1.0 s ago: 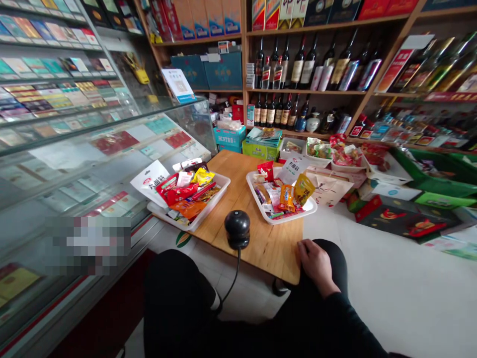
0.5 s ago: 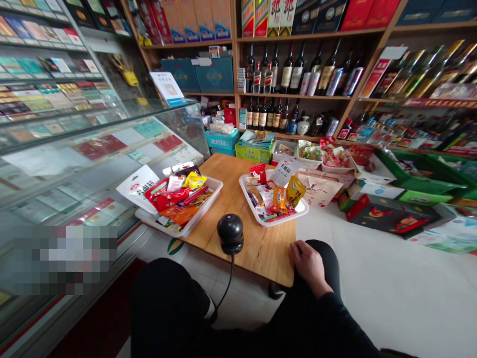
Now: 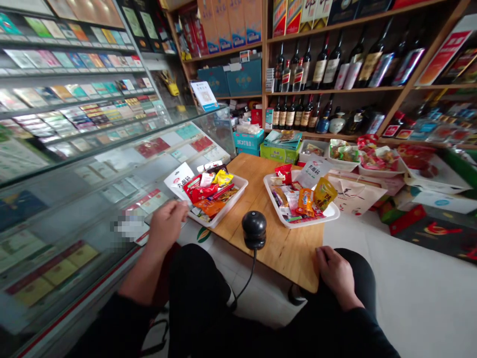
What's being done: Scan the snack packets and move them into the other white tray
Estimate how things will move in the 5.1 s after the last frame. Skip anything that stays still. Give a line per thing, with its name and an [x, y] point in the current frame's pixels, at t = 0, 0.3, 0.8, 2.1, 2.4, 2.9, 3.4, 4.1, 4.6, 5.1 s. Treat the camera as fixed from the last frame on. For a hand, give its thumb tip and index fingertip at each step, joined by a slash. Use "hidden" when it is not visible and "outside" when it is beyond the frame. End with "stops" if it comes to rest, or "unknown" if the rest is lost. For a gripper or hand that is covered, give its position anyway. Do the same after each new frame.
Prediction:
orange snack packet: [209, 207] [214, 208] hidden [242, 188] [247, 189] [251, 193] [251, 195] [254, 192] [254, 191] [273, 187]
right hand: [317, 250]/[317, 254] [311, 252]/[311, 256] [311, 251]/[311, 255] [253, 192]/[255, 199] [257, 195]/[259, 200] [261, 200]/[264, 206] [262, 201]/[262, 206] [265, 199]/[265, 204] [265, 196]/[265, 201] [287, 190]/[284, 192]

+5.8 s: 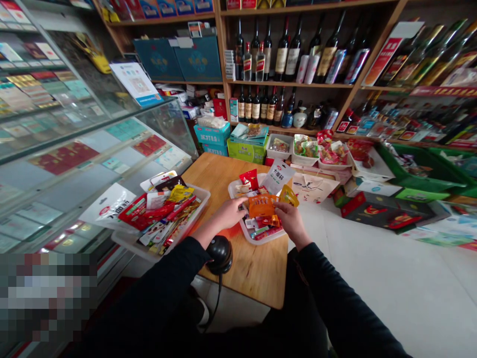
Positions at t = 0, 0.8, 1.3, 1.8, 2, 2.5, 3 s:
red snack packet: [152, 216] [152, 216] [152, 216] [152, 216] [155, 227] [156, 234] [175, 219]
left hand: [246, 211]/[251, 200] [179, 240]/[180, 233] [185, 256]/[186, 250] [164, 238]/[163, 229] [147, 239]/[143, 233] [129, 228]/[137, 222] [143, 220]/[145, 209]
right hand: [276, 208]/[273, 205] [260, 242]/[259, 238] [258, 246]/[258, 242] [239, 236]/[237, 236] [224, 237]/[222, 240] [182, 235]/[177, 228] [180, 225]/[185, 229]

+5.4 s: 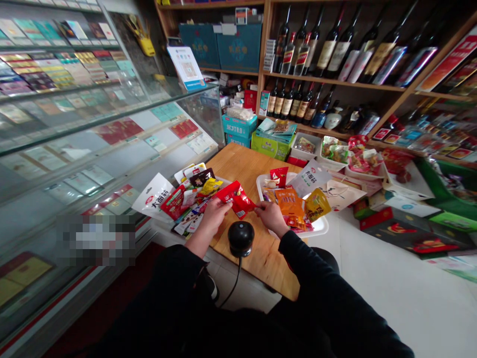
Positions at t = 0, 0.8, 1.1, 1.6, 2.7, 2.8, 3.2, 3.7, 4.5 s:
red snack packet: [236, 200] [279, 185] [282, 172] [274, 177] [266, 177] [265, 177] [268, 182] stops
left hand: [235, 202]/[233, 199] [275, 187]/[274, 183] [279, 170]/[278, 167] [272, 173]/[274, 172] [263, 175]/[262, 173] [260, 176]/[260, 172] [242, 196]/[242, 193] [195, 245]/[198, 242] [199, 231]/[194, 227]
right hand: [256, 209]/[254, 210] [291, 208]/[288, 205] [286, 195]/[285, 192] [272, 195]/[273, 196] [268, 193]/[270, 183] [266, 192]/[268, 180] [264, 196]/[266, 190] [248, 251]/[244, 252] [218, 277]/[212, 281]

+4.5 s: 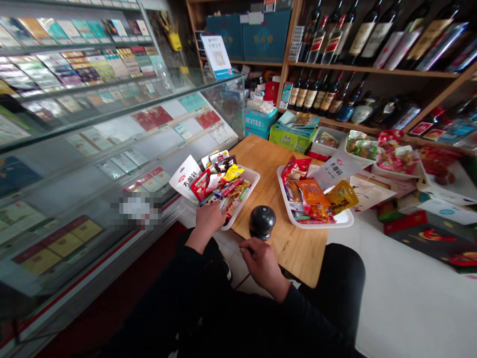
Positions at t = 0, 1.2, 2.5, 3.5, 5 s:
slim white snack packet: hidden [224, 207] [257, 192] [261, 200] [299, 201]
left hand: [224, 211]/[219, 207] [208, 204]/[210, 204] [244, 188]/[244, 188] [245, 194]/[246, 196] [296, 189]/[299, 184]
right hand: [245, 250]/[240, 252] [255, 219]/[252, 218] [276, 193]/[274, 195] [276, 200]/[273, 202] [312, 217]/[310, 216]

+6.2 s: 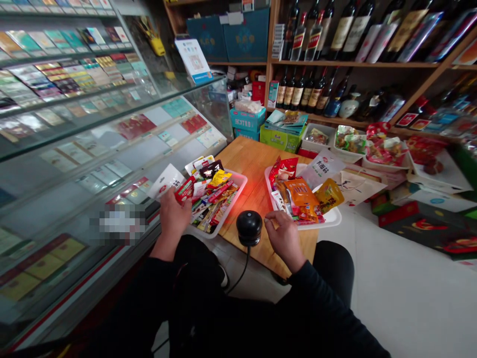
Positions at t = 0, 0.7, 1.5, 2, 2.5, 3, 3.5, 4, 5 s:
red snack packet with green stripe: [185, 190] [184, 194] [207, 211] [217, 206] [223, 203] [231, 193] [243, 183] [246, 189] [261, 181]
left hand: [191, 199]/[178, 186] [172, 197]/[174, 202] [182, 205]/[181, 212] [199, 219]/[201, 224] [206, 213]/[208, 218] [215, 203]/[216, 206] [228, 190]/[229, 195] [231, 192]/[232, 198] [248, 184]/[247, 189]
right hand: [269, 219]/[266, 220] [244, 214]/[241, 216] [218, 214]/[220, 219] [228, 212]/[230, 219] [236, 208]/[235, 211] [245, 199]/[246, 208] [256, 191]/[255, 196] [258, 197]/[257, 200] [276, 183]/[278, 185]

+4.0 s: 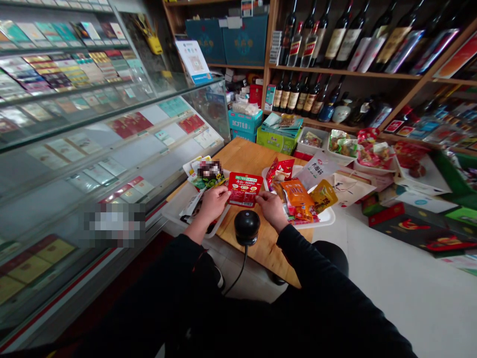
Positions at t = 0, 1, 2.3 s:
red snack packet with green stripe: [244, 189] [261, 180] [288, 163]
left hand: [231, 192]/[231, 198] [247, 183]/[246, 189] [282, 158]/[281, 157]
right hand: [257, 197]/[255, 199] [274, 183]/[276, 185] [299, 162]/[300, 160]

